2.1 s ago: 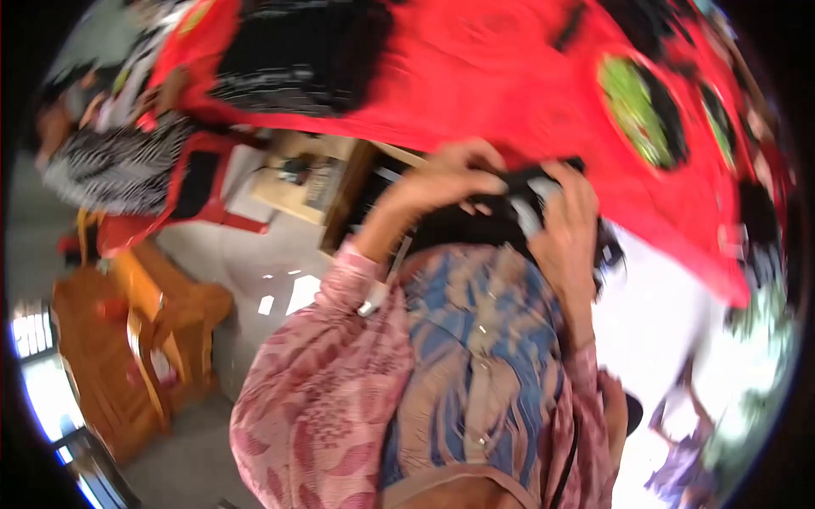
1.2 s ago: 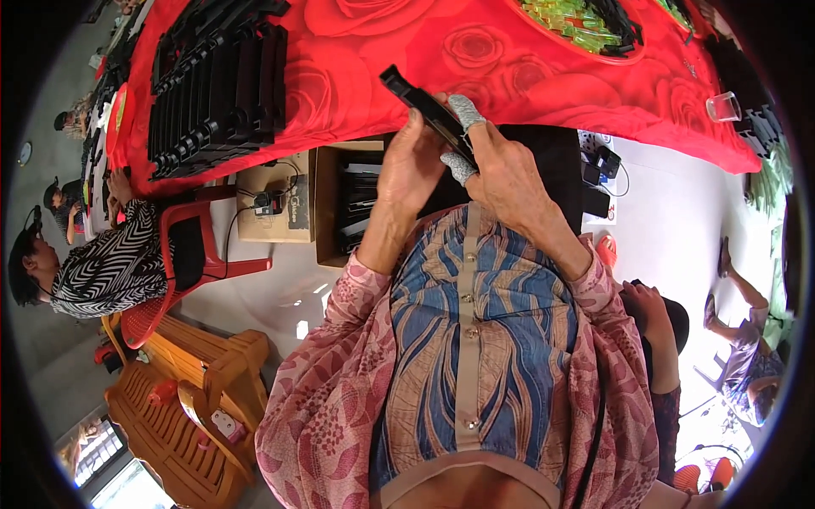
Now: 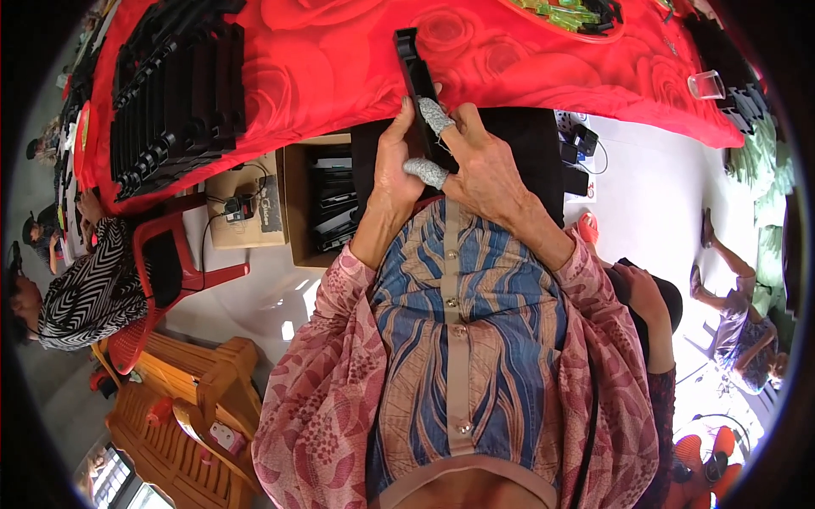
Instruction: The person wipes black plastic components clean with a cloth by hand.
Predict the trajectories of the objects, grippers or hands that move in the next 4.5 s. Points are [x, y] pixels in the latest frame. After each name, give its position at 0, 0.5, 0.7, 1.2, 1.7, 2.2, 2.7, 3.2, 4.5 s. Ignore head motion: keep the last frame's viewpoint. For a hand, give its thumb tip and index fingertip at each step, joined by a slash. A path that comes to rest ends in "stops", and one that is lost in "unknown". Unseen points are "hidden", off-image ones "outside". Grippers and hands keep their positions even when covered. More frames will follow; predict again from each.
left hand: [399, 99]/[432, 91] [403, 106]/[442, 101] [401, 106]/[439, 101] [398, 108]/[437, 102] [397, 107]/[433, 104] [406, 113]/[441, 106] [399, 112]/[428, 103] [398, 115]/[426, 113] [392, 107]/[432, 110]
right hand: [439, 164]/[441, 125] [444, 158]/[437, 126] [448, 164]/[433, 127] [455, 161]/[445, 140] [449, 161]/[438, 135] [460, 168]/[450, 146] [441, 169]/[442, 150] [440, 159]/[432, 127] [445, 139]/[440, 126]

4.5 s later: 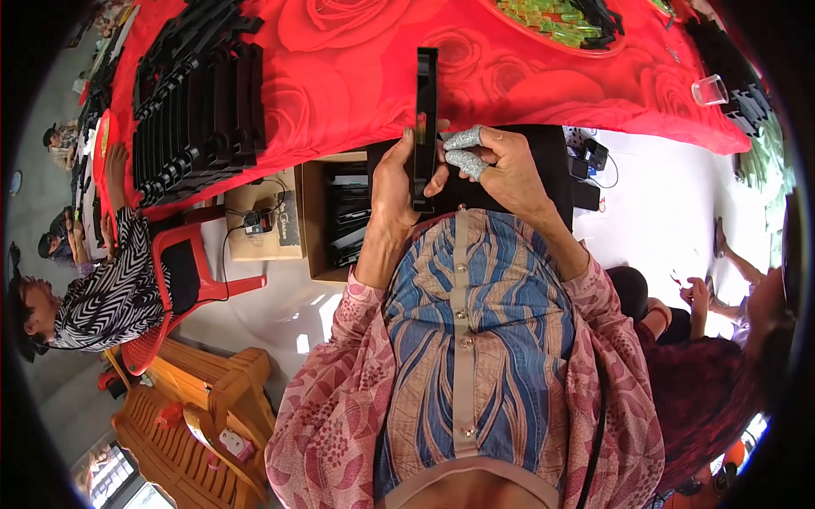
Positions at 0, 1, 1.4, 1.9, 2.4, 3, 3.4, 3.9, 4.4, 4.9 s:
long black plastic housing: [425, 130] [436, 125] [442, 123] [447, 126] [412, 75] [432, 94] [429, 101] [434, 129] [438, 130] [424, 147]
small thin black plastic strip: hidden hidden hidden hidden [494, 79] [479, 123] [490, 118] [485, 125] [453, 111] [483, 107]
left hand: [405, 128]/[442, 130] [416, 125]/[451, 120] [419, 127]/[453, 125] [429, 127]/[457, 138] [470, 102]/[444, 88] [473, 130]/[449, 119] [467, 121]/[459, 113] [412, 119]/[456, 123] [417, 140]/[439, 135] [454, 164]/[448, 151]
right hand: [455, 158]/[451, 146] [608, 44]/[608, 30] [576, 19]/[571, 5] [584, 9]/outside [515, 74]/[512, 59] [492, 121]/[493, 110] [504, 114]/[506, 105] [506, 111]/[505, 110] [470, 96]/[465, 94] [516, 103]/[511, 91]

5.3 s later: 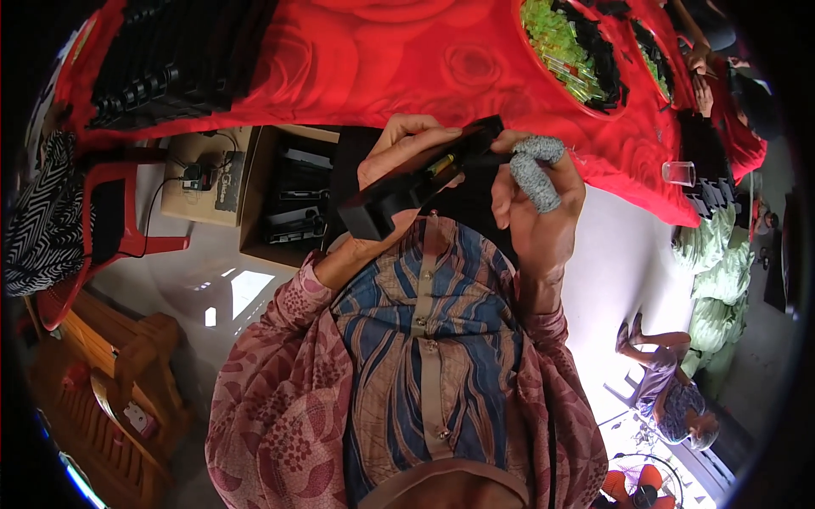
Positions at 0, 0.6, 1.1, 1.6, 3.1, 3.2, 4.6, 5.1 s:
long black plastic housing: [423, 176] [438, 139] [444, 139] [445, 146] stops
small thin black plastic strip: [492, 159] [471, 130] [461, 136] hidden hidden hidden hidden hidden
left hand: [457, 180]/[456, 135] [429, 180]/[445, 108] [416, 143]/[438, 133] [414, 147]/[437, 142] [431, 145]/[445, 148] [437, 151]/[446, 152] [433, 159]/[427, 159] [425, 170]/[435, 152]
right hand: [528, 162]/[519, 148] [480, 132]/[487, 123] [482, 131]/[481, 117] [473, 136]/[469, 132] [475, 138]/[479, 133] [475, 139]/[478, 133] [480, 149]/[471, 145] [489, 152]/[494, 150]

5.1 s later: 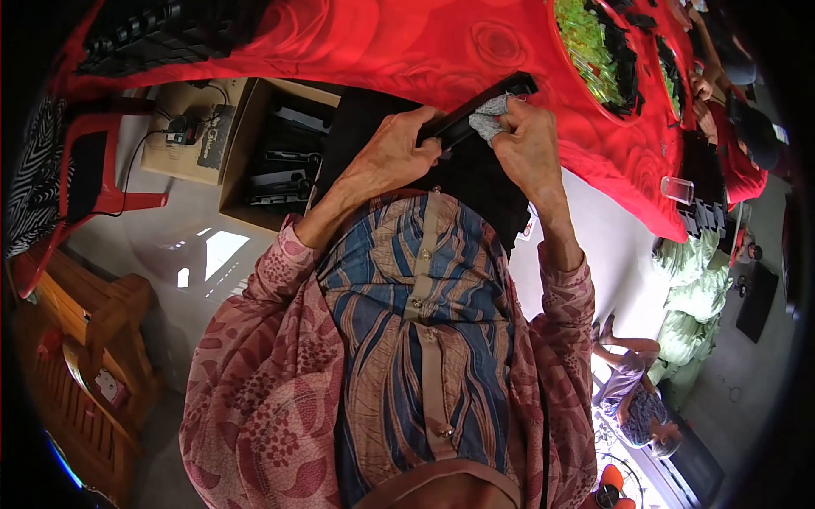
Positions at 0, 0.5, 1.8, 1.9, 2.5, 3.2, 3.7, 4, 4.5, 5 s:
long black plastic housing: [461, 120] [463, 123] [463, 125] [466, 123] [464, 132] [464, 131] [464, 137] [461, 133] [455, 129] [461, 119]
left hand: [433, 142]/[444, 125] [436, 143]/[447, 123] [440, 142]/[446, 132] [443, 142]/[449, 132] [437, 156]/[454, 142] [439, 155]/[456, 138] [438, 158]/[453, 139] [436, 156]/[450, 137] [432, 149]/[439, 136] [432, 140]/[438, 129]
right hand: [503, 134]/[508, 133] [500, 134]/[506, 135] [498, 125]/[508, 132] [499, 124]/[507, 130] [502, 150]/[513, 154] [500, 143]/[507, 146] [501, 148]/[509, 149] [499, 146]/[506, 144] [466, 144]/[472, 135] [474, 138]/[475, 120]

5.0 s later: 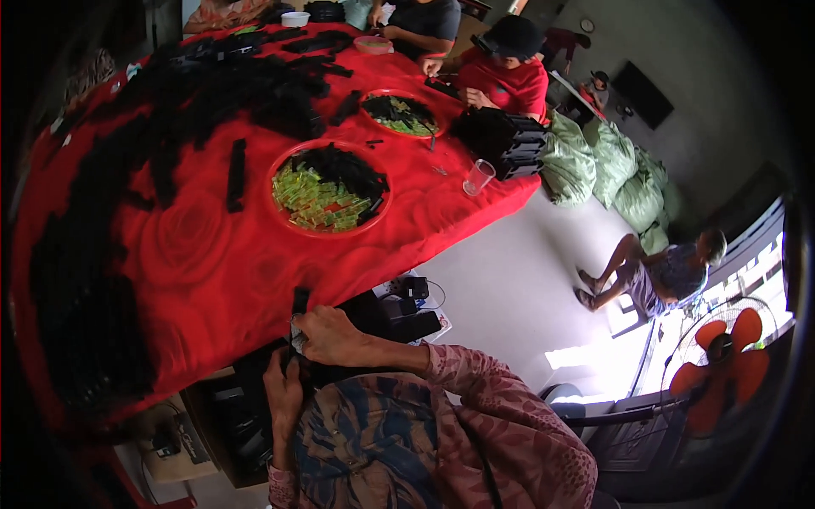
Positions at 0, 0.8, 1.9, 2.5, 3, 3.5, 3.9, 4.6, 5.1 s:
left hand: [294, 361]/[294, 349] [292, 360]/[293, 353] [293, 358]/[293, 351] [295, 363]/[293, 350] [300, 349]/[298, 336] [302, 350]/[306, 346] [297, 346]/[306, 353] [296, 349]/[307, 364] [295, 354]/[303, 360]
right hand: [311, 338]/[303, 327] [306, 343]/[298, 327] [303, 350]/[299, 334] [301, 358]/[300, 342] [315, 338]/[315, 326] [308, 297]/[309, 277] [292, 315]/[289, 287] [283, 336]/[280, 302] [283, 327]/[280, 292]

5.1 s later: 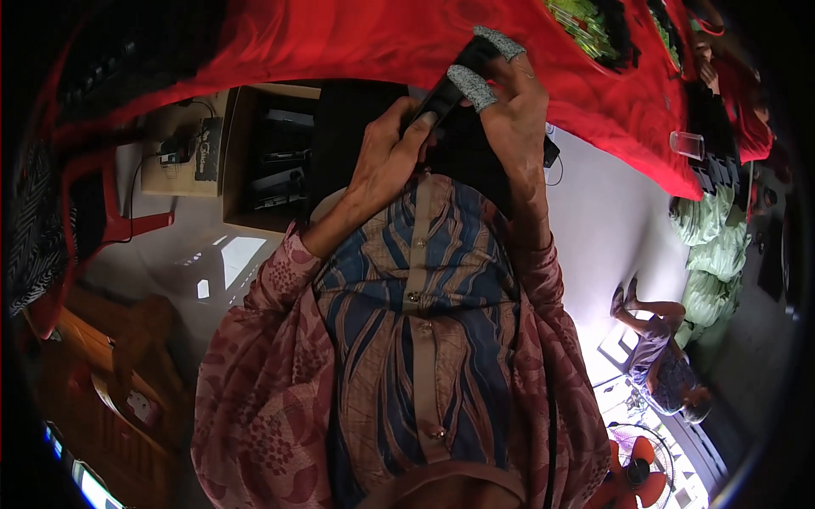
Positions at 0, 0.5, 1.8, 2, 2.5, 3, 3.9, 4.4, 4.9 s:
long black plastic housing: [443, 98] [437, 106] [418, 72] [423, 69] [422, 69] [438, 66] [437, 69] [432, 71] [423, 66]
left hand: [426, 115]/[425, 129] [419, 127]/[423, 130] [422, 120]/[410, 90] [425, 118]/[414, 88] [438, 112]/[425, 99] [451, 105]/[436, 94] [431, 83]/[432, 91] [422, 90]/[418, 90] [413, 79]/[413, 83]
right hand: [451, 77]/[476, 39] [445, 89]/[474, 45] [405, 122]/[418, 104] [408, 119]/[419, 100] [419, 111]/[423, 96] [437, 102]/[448, 87] [471, 94]/[467, 69] [430, 119]/[436, 102] [426, 112]/[430, 96]

